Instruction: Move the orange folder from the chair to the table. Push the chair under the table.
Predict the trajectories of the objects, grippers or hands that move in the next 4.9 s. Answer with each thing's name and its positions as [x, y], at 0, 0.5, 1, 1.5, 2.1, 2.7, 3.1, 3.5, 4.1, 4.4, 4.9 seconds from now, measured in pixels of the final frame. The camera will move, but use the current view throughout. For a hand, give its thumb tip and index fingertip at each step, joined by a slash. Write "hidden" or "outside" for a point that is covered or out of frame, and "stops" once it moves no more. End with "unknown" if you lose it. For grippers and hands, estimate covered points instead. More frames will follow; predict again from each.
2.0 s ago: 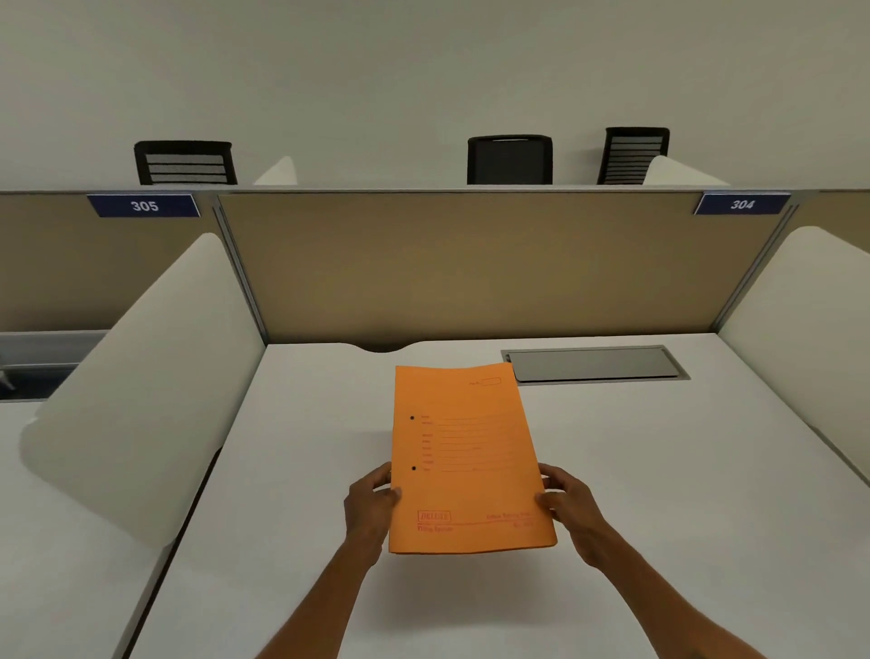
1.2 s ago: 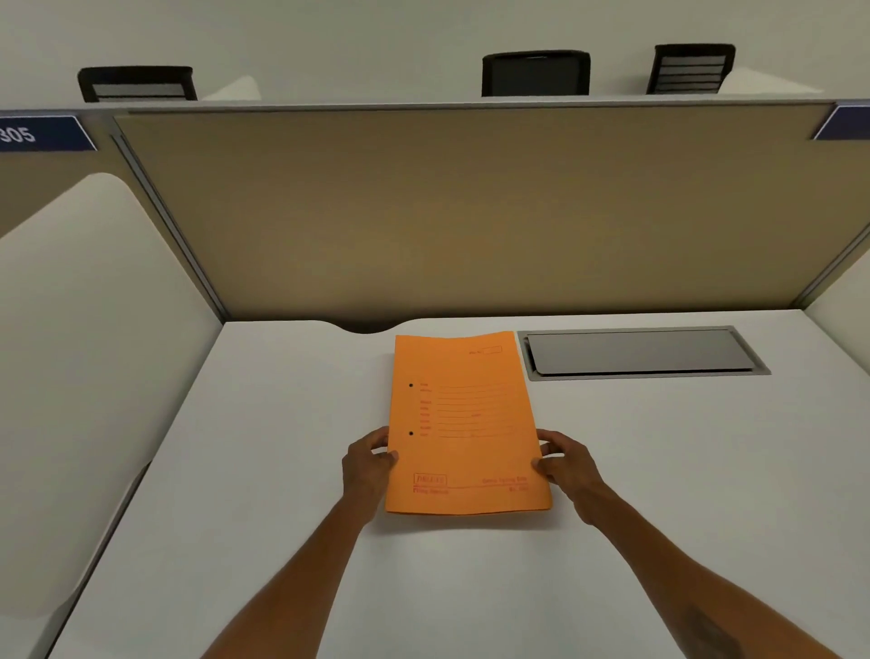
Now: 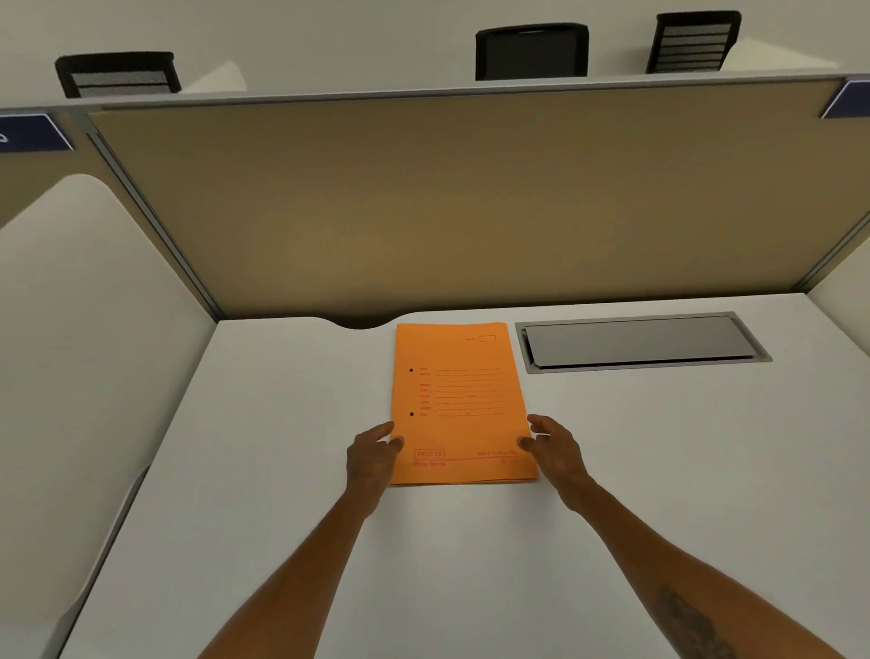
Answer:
left hand: [400, 436]/[392, 423] [411, 500]/[396, 460] [411, 658]/[376, 560] outside unknown
right hand: [520, 436]/[531, 419] [517, 513]/[525, 473] [536, 649]/[553, 568] outside outside unknown

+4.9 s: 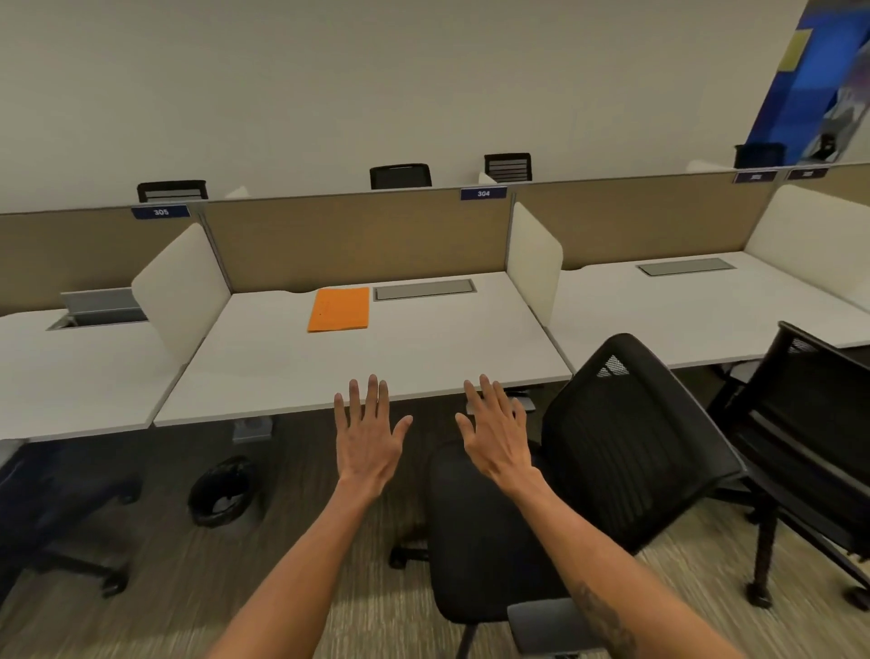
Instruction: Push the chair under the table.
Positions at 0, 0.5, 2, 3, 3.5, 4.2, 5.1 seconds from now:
black mesh-back office chair: [571, 489] [571, 489] [571, 489] [571, 489] [571, 489] [517, 513] [488, 521]
left hand: [408, 417]/[378, 378] [516, 407]/[481, 374] [695, 454]/[640, 431] [727, 392]/[681, 385] [717, 399]/[665, 406] [702, 417]/[652, 433] [655, 477]/[603, 504]
right hand: [461, 414]/[471, 379] [559, 398]/[561, 364] [720, 430]/[701, 396] [706, 377]/[680, 358] [671, 383]/[644, 379] [668, 398]/[641, 410] [623, 442]/[603, 447]

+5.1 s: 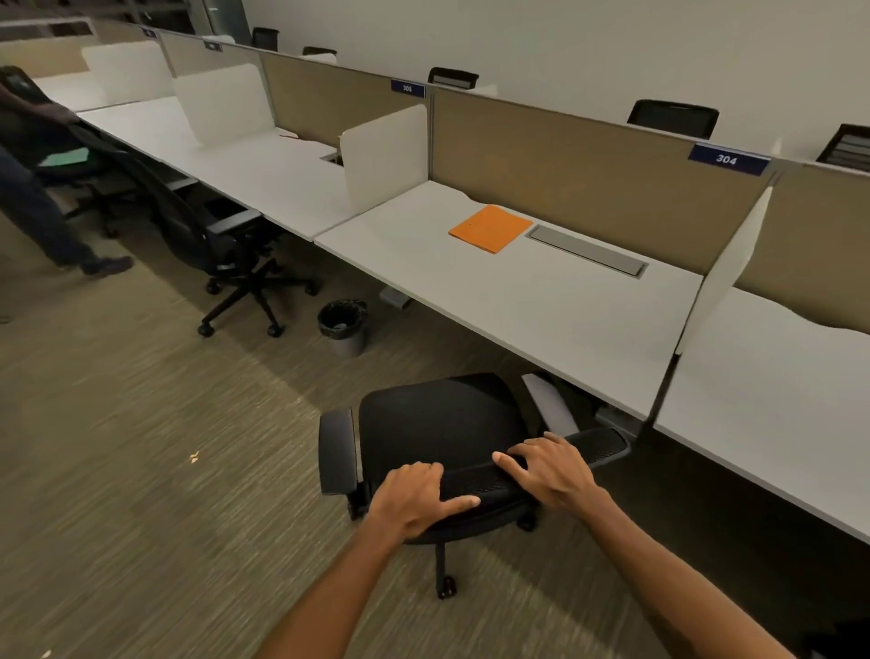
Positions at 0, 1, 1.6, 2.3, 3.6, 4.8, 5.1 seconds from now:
black mesh-back office chair: [455, 469] [430, 459] [414, 424] [406, 393] [405, 348] [412, 335] [414, 334]
left hand: [481, 498]/[437, 482] [401, 466]/[364, 454] [361, 406]/[344, 394] [335, 346]/[339, 337] [336, 269]/[344, 269] [361, 253]/[360, 254] [366, 253]/[359, 251]
right hand: [497, 451]/[507, 455] [490, 428]/[500, 442] [445, 387]/[457, 406] [409, 340]/[422, 366] [390, 278]/[394, 306] [412, 260]/[418, 289] [417, 261]/[422, 288]

